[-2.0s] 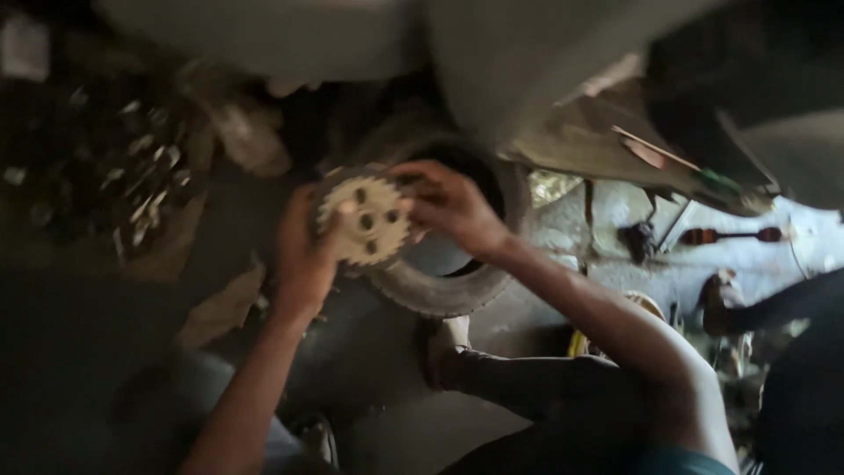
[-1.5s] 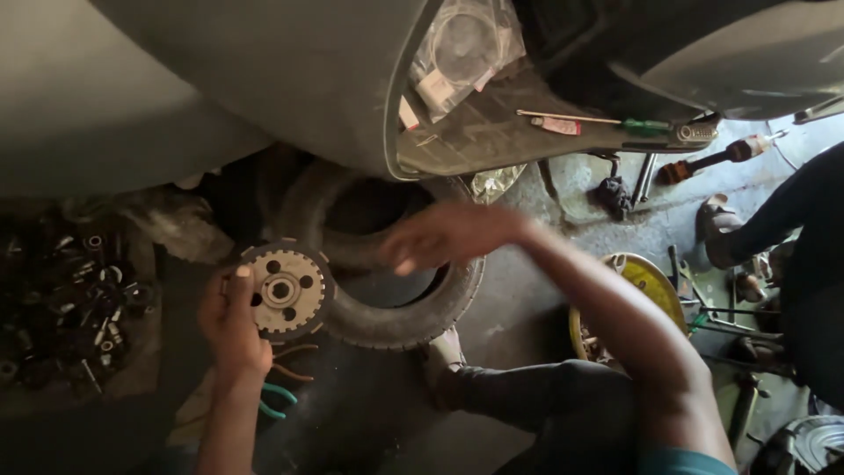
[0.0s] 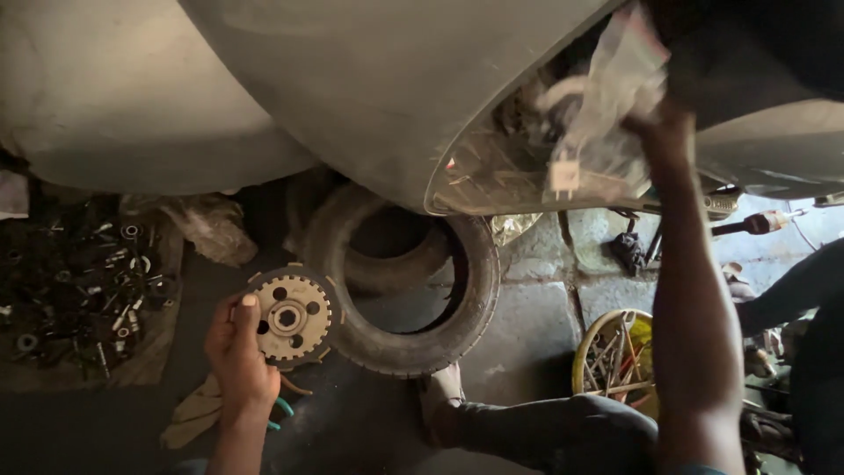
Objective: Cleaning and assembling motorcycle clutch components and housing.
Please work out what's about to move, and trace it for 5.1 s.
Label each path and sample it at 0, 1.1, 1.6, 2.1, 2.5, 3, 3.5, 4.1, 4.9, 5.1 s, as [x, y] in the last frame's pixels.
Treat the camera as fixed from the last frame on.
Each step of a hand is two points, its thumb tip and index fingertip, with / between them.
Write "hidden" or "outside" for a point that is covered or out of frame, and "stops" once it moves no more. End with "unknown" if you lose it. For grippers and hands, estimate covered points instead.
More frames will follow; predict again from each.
toothed metal clutch hub: [287, 317] [282, 317] [277, 316] [273, 314] [267, 313] [256, 303] [260, 289] [259, 276] [242, 275] [240, 280]
clear zip bag with red seal: [607, 112] [642, 128] [661, 201] [602, 220] [594, 220] [633, 246] [639, 284] [632, 340] [669, 241] [725, 238]
left hand: [246, 301]/[257, 295] [239, 302]/[248, 297] [236, 301]/[246, 300] [229, 299]/[236, 298] [226, 298]/[233, 301] [212, 288]/[220, 286] [215, 274]/[220, 272] [218, 266]/[224, 259] [203, 269]/[203, 266] [201, 273]/[199, 262]
right hand: [621, 125]/[640, 109] [566, 129]/[571, 115] [590, 168]/[606, 126] [612, 176]/[651, 144] [609, 186]/[640, 172] [643, 241]/[654, 240] [723, 245]/[732, 244] [670, 276]/[660, 274] [833, 182]/[805, 163] outside

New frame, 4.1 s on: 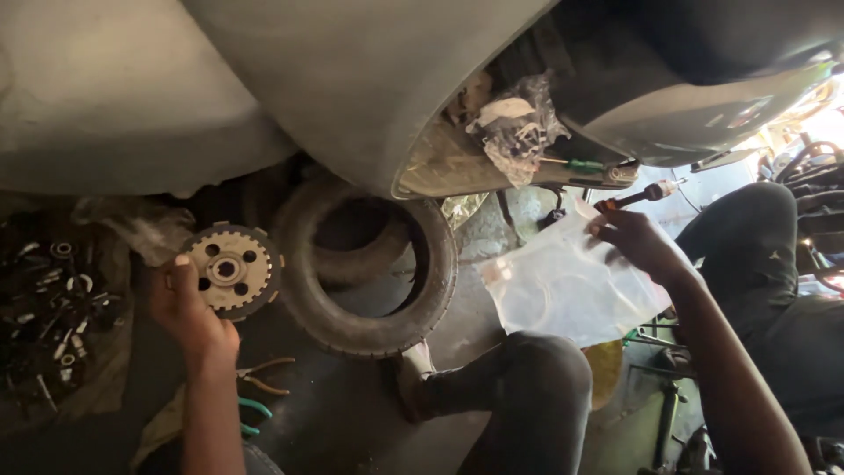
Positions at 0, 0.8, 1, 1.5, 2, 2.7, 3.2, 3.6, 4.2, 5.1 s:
toothed metal clutch hub: [227, 269] [206, 276] [206, 279] [211, 259] [206, 266] [213, 266] [213, 266] [207, 281] [204, 289] [200, 293]
clear zip bag with red seal: [574, 284] [596, 185] [640, 177] [738, 161] [633, 200] [645, 230] [599, 99] [546, 54] hidden hidden
left hand: [184, 261]/[188, 256] [165, 272]/[164, 271] [164, 274]/[161, 265] [179, 261]/[182, 254] [168, 258]/[168, 254] [172, 259]/[177, 256] [173, 259]/[172, 254] [162, 271]/[152, 264] [159, 285]/[155, 290] [153, 285]/[146, 280]
right hand: [598, 228]/[591, 229] [698, 126]/[677, 114] [741, 85]/[720, 75] [841, 100]/outside [692, 96]/[674, 109] [643, 207]/[643, 200] [646, 108]/[632, 66] [567, 10]/outside [479, 55]/[486, 40] [462, 29]/[467, 16]

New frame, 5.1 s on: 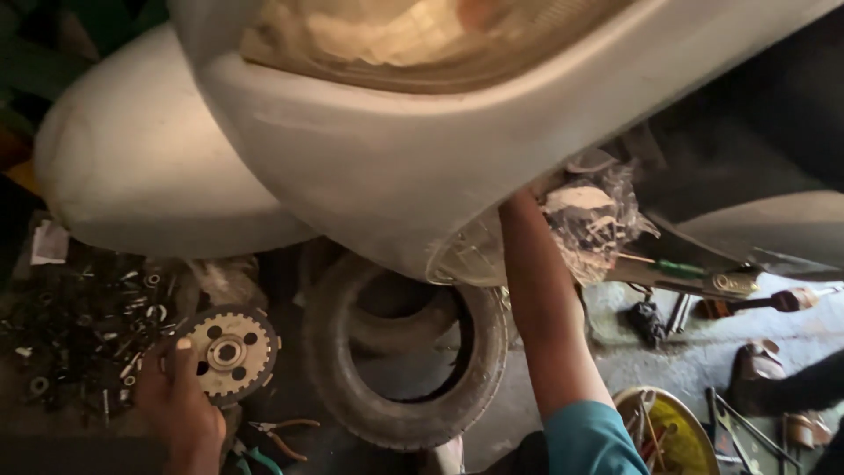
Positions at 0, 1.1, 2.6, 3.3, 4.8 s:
toothed metal clutch hub: [227, 352] [237, 360] [257, 352] [258, 352] [475, 355]
crumpled plastic bag of parts: [589, 218] [589, 218] [589, 218] [589, 218] [574, 202]
left hand: [184, 344]/[181, 335] [197, 349]/[192, 343] [219, 339]/[223, 334] [217, 343]/[218, 336] [447, 343]/[441, 332]
right hand: [528, 100]/[535, 86] [562, 92]/[562, 78] [493, 234]/[486, 217] [521, 263]/[512, 240] [579, 235]/[561, 215]

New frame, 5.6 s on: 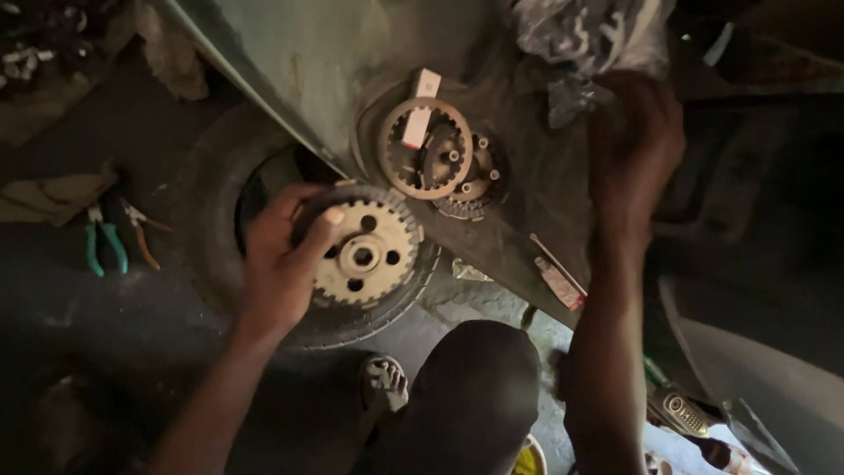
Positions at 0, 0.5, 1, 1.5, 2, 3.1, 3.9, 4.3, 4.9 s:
toothed metal clutch hub: [363, 252] [396, 196] [406, 180] [416, 177] [425, 173] [439, 229] [463, 228] [576, 238] [526, 225]
crumpled plastic bag of parts: [589, 40] [607, 117] stops
steel clutch ring with inner teeth: [426, 148] hidden hidden hidden hidden hidden hidden hidden [417, 190]
left hand: [335, 216]/[338, 201] [407, 162]/[395, 124] [410, 152]/[406, 127] unknown
right hand: [601, 119]/[601, 89] [557, 213]/[566, 195] [572, 297]/[575, 285] [460, 435]/[462, 431] [457, 430]/[462, 426] [578, 399]/[592, 392] [488, 249]/[515, 197] [597, 247]/[605, 223] [550, 228]/[562, 205]

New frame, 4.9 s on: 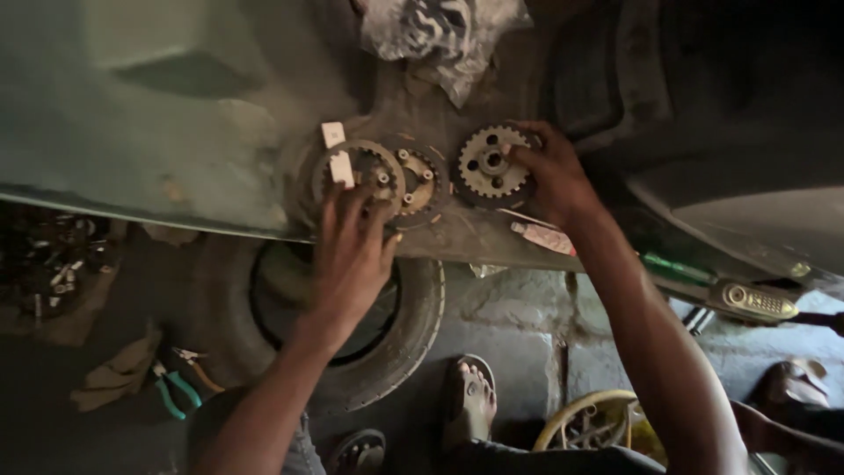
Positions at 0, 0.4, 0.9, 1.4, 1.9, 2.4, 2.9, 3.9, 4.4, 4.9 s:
toothed metal clutch hub: [494, 161] [482, 162] [491, 162] [491, 162] [491, 162] [496, 165] [504, 161] [470, 202] stops
steel clutch ring with inner teeth: [359, 183] [354, 184] [359, 177] [387, 166] [381, 155] [374, 163] [368, 162] [380, 159] stops
left hand: [398, 240]/[384, 200] [377, 234]/[381, 200] [368, 225]/[379, 196] [387, 222]/[398, 209] [389, 214]/[411, 196] [382, 213]/[405, 188] [437, 215]/[436, 197] [401, 198]/[459, 174] [409, 197]/[458, 172] [409, 195]/[458, 174]
right hand: [509, 150]/[512, 124] [491, 155]/[501, 120] [490, 133]/[480, 105] [434, 156]/[425, 141] [516, 161]/[518, 125] [489, 216]/[497, 129] [494, 202]/[515, 121] [461, 273]/[460, 154] [467, 268]/[471, 152] [470, 269]/[476, 153]

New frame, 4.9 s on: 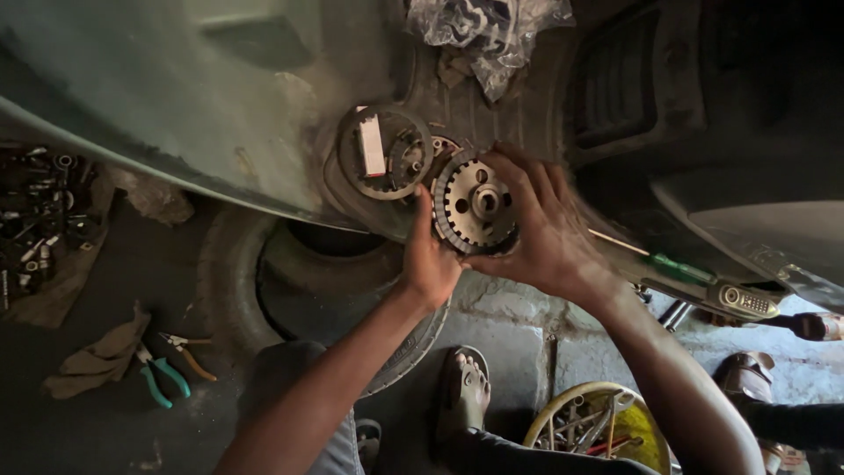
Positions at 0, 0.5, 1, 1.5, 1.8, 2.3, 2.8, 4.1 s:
toothed metal clutch hub: [480, 203] [463, 208] [449, 205] [474, 209] [485, 216] [491, 215] [503, 219] [499, 221]
dark clutch friction ring: [476, 202] [546, 144] [524, 157] [527, 150] stops
left hand: [416, 191]/[465, 174] [410, 197]/[459, 177] [393, 192]/[427, 162] [404, 203]/[453, 179] [418, 205]/[477, 182] [433, 204]/[477, 183] [443, 201]/[496, 189] [441, 201]/[484, 180]
right hand: [475, 270]/[491, 153] [529, 187]/[561, 109] [503, 195]/[535, 124] [467, 266]/[481, 169] [475, 267]/[482, 166] [480, 270]/[488, 169] [488, 269]/[491, 171] [485, 267]/[497, 173]

